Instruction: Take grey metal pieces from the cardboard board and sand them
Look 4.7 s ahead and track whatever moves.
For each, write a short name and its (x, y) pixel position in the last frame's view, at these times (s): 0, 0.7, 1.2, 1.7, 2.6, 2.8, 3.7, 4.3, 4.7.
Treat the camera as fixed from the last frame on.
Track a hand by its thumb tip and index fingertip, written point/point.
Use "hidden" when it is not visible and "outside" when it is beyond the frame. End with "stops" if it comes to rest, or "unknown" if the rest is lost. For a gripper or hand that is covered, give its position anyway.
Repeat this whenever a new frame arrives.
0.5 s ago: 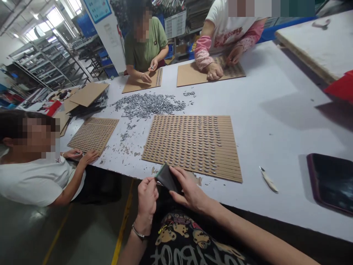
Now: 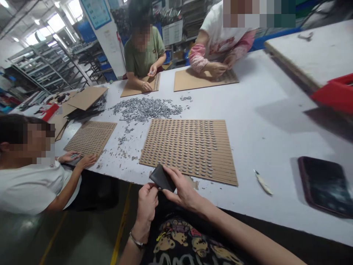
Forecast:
dark sanding block: (163, 179) (177, 176) (185, 170) (216, 172) (261, 143) stops
small grey metal piece: (157, 187) (160, 177) (179, 171) (200, 164) (239, 155) (233, 162) (214, 146) stops
left hand: (160, 185)/(158, 189) (166, 178)/(162, 181) (183, 177)/(178, 180) (206, 164)/(196, 169) unknown
right hand: (164, 190)/(161, 167) (180, 191)/(176, 163) (193, 187)/(193, 160) (223, 180)/(227, 157) (243, 156)/(238, 158) (235, 163)/(232, 166) (218, 146)/(214, 147) stops

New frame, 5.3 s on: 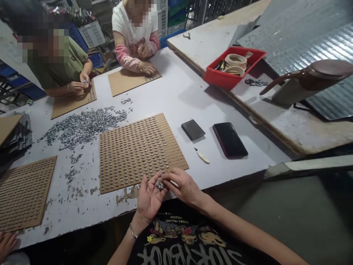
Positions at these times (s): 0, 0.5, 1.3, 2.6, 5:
small white-handled knife: (202, 155) (202, 155) (202, 155) (202, 154) (188, 190)
handful of grey metal pieces: (159, 185) (170, 193) hidden hidden hidden
small grey metal piece: hidden hidden (174, 186) (181, 179) (183, 188)
left hand: (146, 174)/(161, 173) (159, 179)/(171, 180) (172, 187)/(173, 186) (182, 178)/(179, 184) (181, 186)/(180, 192)
right hand: (165, 180)/(162, 182) (174, 188)/(174, 191) (176, 186)/(176, 188) (199, 153)/(200, 153) (189, 187)/(183, 186)

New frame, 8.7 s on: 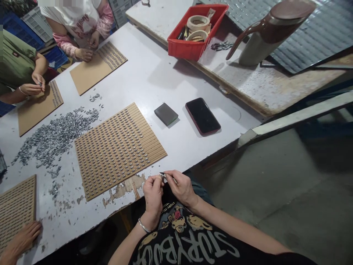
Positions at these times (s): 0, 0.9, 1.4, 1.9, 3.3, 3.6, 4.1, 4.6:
dark sanding block: (166, 114) (166, 114) (166, 114) (166, 114) (172, 167) (197, 174) (194, 170) (189, 164)
small white-handled knife: (168, 177) (168, 177) (168, 177) (168, 176) (184, 150) stops
small grey metal piece: (163, 177) (163, 177) (163, 177) (163, 177) (169, 176) (171, 173) (170, 171) (169, 169)
right hand: (168, 176)/(164, 176) (168, 176)/(164, 176) (168, 176)/(164, 176) (168, 177)/(163, 177) (172, 176)/(167, 159) (195, 181)/(190, 163) (191, 178)/(186, 160) (188, 173)/(184, 156)

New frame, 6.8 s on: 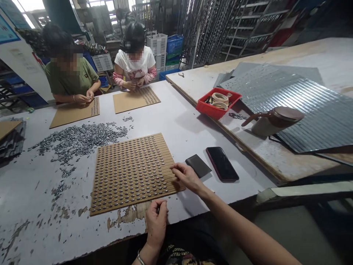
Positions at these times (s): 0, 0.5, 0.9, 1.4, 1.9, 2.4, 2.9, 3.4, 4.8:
small grey metal piece: (171, 168) (163, 166) (163, 165) hidden hidden hidden hidden hidden hidden
right hand: (172, 170)/(170, 171) (165, 166)/(164, 168) (166, 165)/(166, 165) (195, 164)/(178, 162) (203, 171)/(185, 167) (183, 208)/(178, 204) (183, 209)/(182, 213) (182, 209)/(181, 210) (187, 197)/(186, 198)

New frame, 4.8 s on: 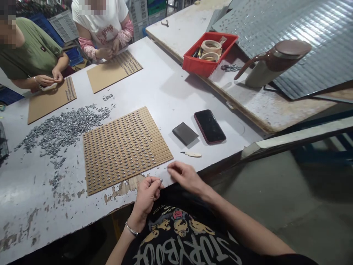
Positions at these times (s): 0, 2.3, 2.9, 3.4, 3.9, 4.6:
small grey metal piece: (161, 180) hidden hidden (164, 178) (156, 146) (153, 145)

